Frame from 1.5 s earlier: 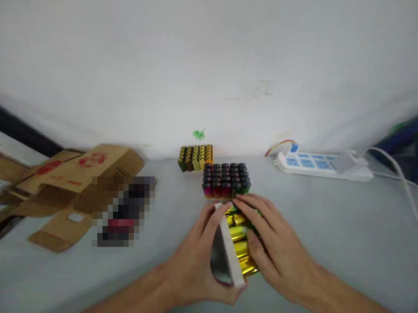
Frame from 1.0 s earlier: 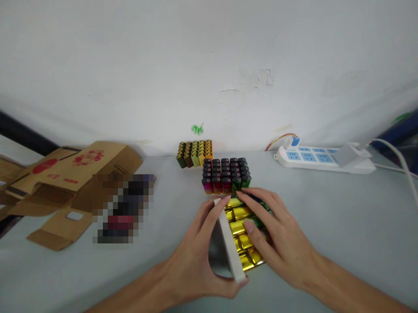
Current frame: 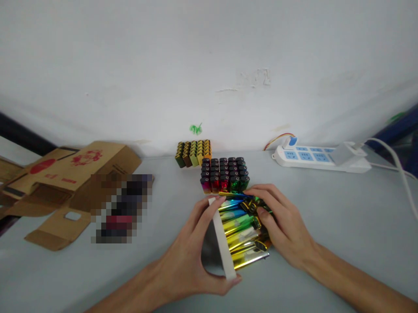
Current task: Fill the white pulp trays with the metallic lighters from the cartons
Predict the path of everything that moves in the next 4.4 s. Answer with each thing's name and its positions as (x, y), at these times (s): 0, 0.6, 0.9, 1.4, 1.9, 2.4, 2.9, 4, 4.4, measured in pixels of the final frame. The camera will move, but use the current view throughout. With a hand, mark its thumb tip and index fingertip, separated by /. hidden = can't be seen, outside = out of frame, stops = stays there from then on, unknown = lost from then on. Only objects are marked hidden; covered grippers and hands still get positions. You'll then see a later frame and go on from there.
white pulp tray: (222, 238) (223, 238) (229, 240) (223, 239) (220, 241) (224, 240) (213, 238) (207, 234) (212, 235)
bunch of gold, green and blue lighters: (244, 232) (245, 231) (244, 233) (242, 234) (242, 233) (251, 226) (240, 230) (253, 226) (257, 227)
left hand: (231, 276)/(224, 200) (233, 275)/(223, 199) (240, 278)/(228, 198) (231, 272)/(225, 198) (229, 275)/(222, 199) (232, 271)/(225, 199) (220, 273)/(218, 199) (211, 269)/(213, 196) (219, 271)/(216, 197)
right hand: (260, 206)/(245, 196) (254, 202)/(244, 196) (238, 230)/(224, 205) (241, 228)/(227, 202) (250, 219)/(233, 202) (229, 238)/(216, 213) (239, 232)/(226, 213) (230, 239)/(221, 212) (225, 245)/(214, 213)

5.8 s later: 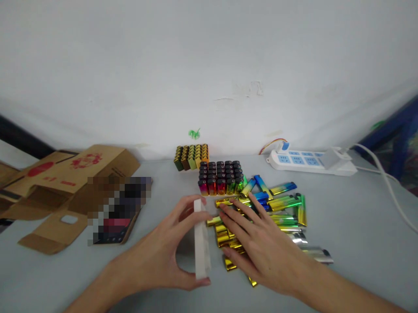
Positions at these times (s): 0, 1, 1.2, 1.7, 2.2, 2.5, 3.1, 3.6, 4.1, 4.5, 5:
white pulp tray: (201, 239) (177, 192) (180, 191) (185, 181) stops
white pulp tray: (218, 196) (218, 196) (218, 196) (218, 196) (218, 196) (220, 196) (226, 196) (217, 198) (210, 209) (203, 219) (210, 212)
bunch of gold, green and blue lighters: (258, 226) (262, 222) (260, 229) (262, 230) (263, 226) (263, 226) (267, 217) (270, 211) (275, 210) (281, 216) (292, 222)
bunch of pink, red and green lighters: (221, 177) (221, 177) (221, 177) (221, 177) (221, 177) (221, 177) (227, 177) (217, 180) (210, 190) (215, 193) (224, 187)
silver and gold lighter: hidden hidden (324, 275) (324, 275) (324, 275) (316, 260) (318, 254) hidden hidden hidden hidden
left hand: (203, 277)/(215, 219) (169, 200)/(173, 188) (175, 199)/(181, 186) (199, 196)/(188, 164) (207, 191)/(201, 151) (216, 196)/(209, 153) (223, 194)/(220, 160) (211, 197)/(212, 162) (203, 207)/(199, 166) (208, 208)/(195, 169) (220, 202)/(208, 170)
right hand: (226, 249)/(217, 216) (225, 251)/(218, 218) (247, 211)/(241, 197) (253, 202)/(251, 179) (357, 300)/(356, 300) (305, 271)/(310, 284) (246, 292)/(232, 253) (258, 262)/(238, 236) (270, 247)/(256, 219) (250, 231)/(252, 180) (236, 227)/(253, 165)

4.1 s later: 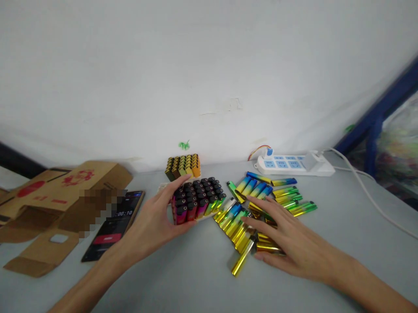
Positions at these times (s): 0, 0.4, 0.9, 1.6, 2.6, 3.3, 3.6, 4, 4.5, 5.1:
white pulp tray: (199, 217) (191, 227) (198, 219) (216, 201) (226, 207) (231, 199) (230, 204) (229, 205) (227, 204) (225, 204)
bunch of gold, green and blue lighters: (260, 214) (260, 219) (268, 223) (268, 223) (268, 223) hidden hidden hidden hidden hidden
bunch of pink, red and green lighters: (198, 199) (201, 201) (210, 195) (235, 201) (244, 205) (248, 206) (248, 207) (248, 205) (246, 204) (245, 202)
left hand: (194, 216)/(189, 176) (199, 216)/(183, 180) (209, 210)/(196, 180) (219, 211)/(234, 195) (232, 216)/(243, 204) (233, 214)/(250, 207) (232, 216)/(248, 207) (228, 214)/(246, 207) (227, 214)/(245, 205) (222, 216)/(239, 208)
right hand: (258, 251)/(245, 224) (238, 235)/(236, 187) (224, 233)/(235, 173) (228, 225)/(229, 184) (247, 188)/(233, 184) (253, 192)/(237, 183) (253, 193)/(237, 187) (250, 190)/(237, 190) (243, 191)/(237, 191) (252, 190)/(250, 197)

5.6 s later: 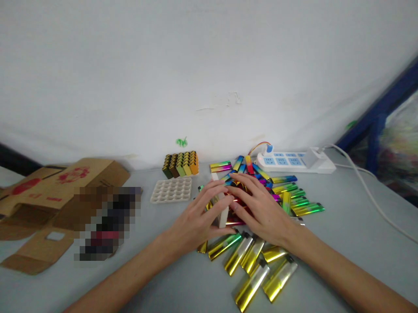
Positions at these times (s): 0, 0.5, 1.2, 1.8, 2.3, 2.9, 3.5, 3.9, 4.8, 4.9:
white pulp tray: (220, 204) (215, 199) (211, 199) (210, 198) (207, 199) (207, 198) (206, 198) (180, 195) (168, 215) (169, 215)
left hand: (236, 230)/(235, 202) (228, 227)/(229, 199) (224, 229)/(224, 194) (222, 229)/(221, 191) (221, 229)/(219, 192) (217, 226)/(220, 194) (219, 222)/(218, 188) (194, 220)/(175, 184) (157, 229)/(163, 213) (161, 230)/(167, 207)
right hand: (232, 205)/(225, 189) (231, 205)/(228, 192) (229, 206)/(225, 197) (225, 224)/(217, 203) (221, 224)/(217, 199) (220, 222)/(219, 195) (219, 217)/(220, 194) (220, 218)/(220, 194) (227, 213)/(224, 194) (228, 212)/(225, 194)

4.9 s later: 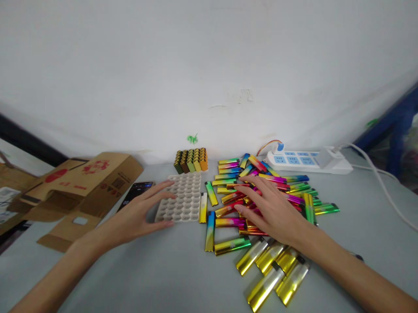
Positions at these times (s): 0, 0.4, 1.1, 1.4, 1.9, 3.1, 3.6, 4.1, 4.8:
white pulp tray: (179, 208) (179, 209) (169, 200) (181, 186) (180, 189) (185, 203) (185, 203) (184, 203) (192, 192)
red and gold lighter: hidden hidden hidden hidden (252, 194) (244, 184) (255, 187) (249, 194) (253, 186)
left hand: (172, 222)/(177, 200) (175, 223)/(182, 198) (164, 215)/(169, 197) (182, 198)/(181, 188) (180, 203)/(178, 192) (182, 216)/(184, 203) (182, 216)/(183, 193) (180, 215)/(183, 193) (193, 208)/(184, 189)
right hand: (237, 207)/(234, 190) (235, 221)/(228, 205) (243, 206)/(233, 199) (243, 208)/(233, 200) (258, 193)/(253, 187) (249, 184)/(249, 180) (255, 169)/(252, 175) (247, 178)/(243, 199) (246, 182)/(256, 198)

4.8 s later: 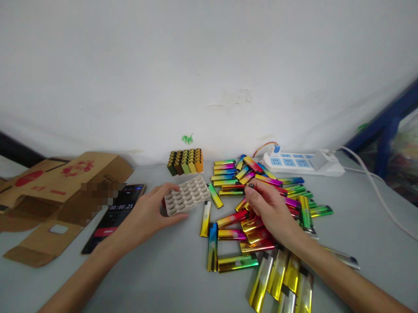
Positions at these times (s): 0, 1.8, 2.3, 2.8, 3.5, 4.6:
red and gold lighter: (251, 190) (184, 179) (167, 183) (165, 183) hidden (166, 185)
right hand: (244, 186)/(254, 202) (178, 182)/(181, 179) (164, 185)/(160, 178) (163, 188)/(160, 182) (235, 184)/(234, 187) (217, 171)/(216, 166)

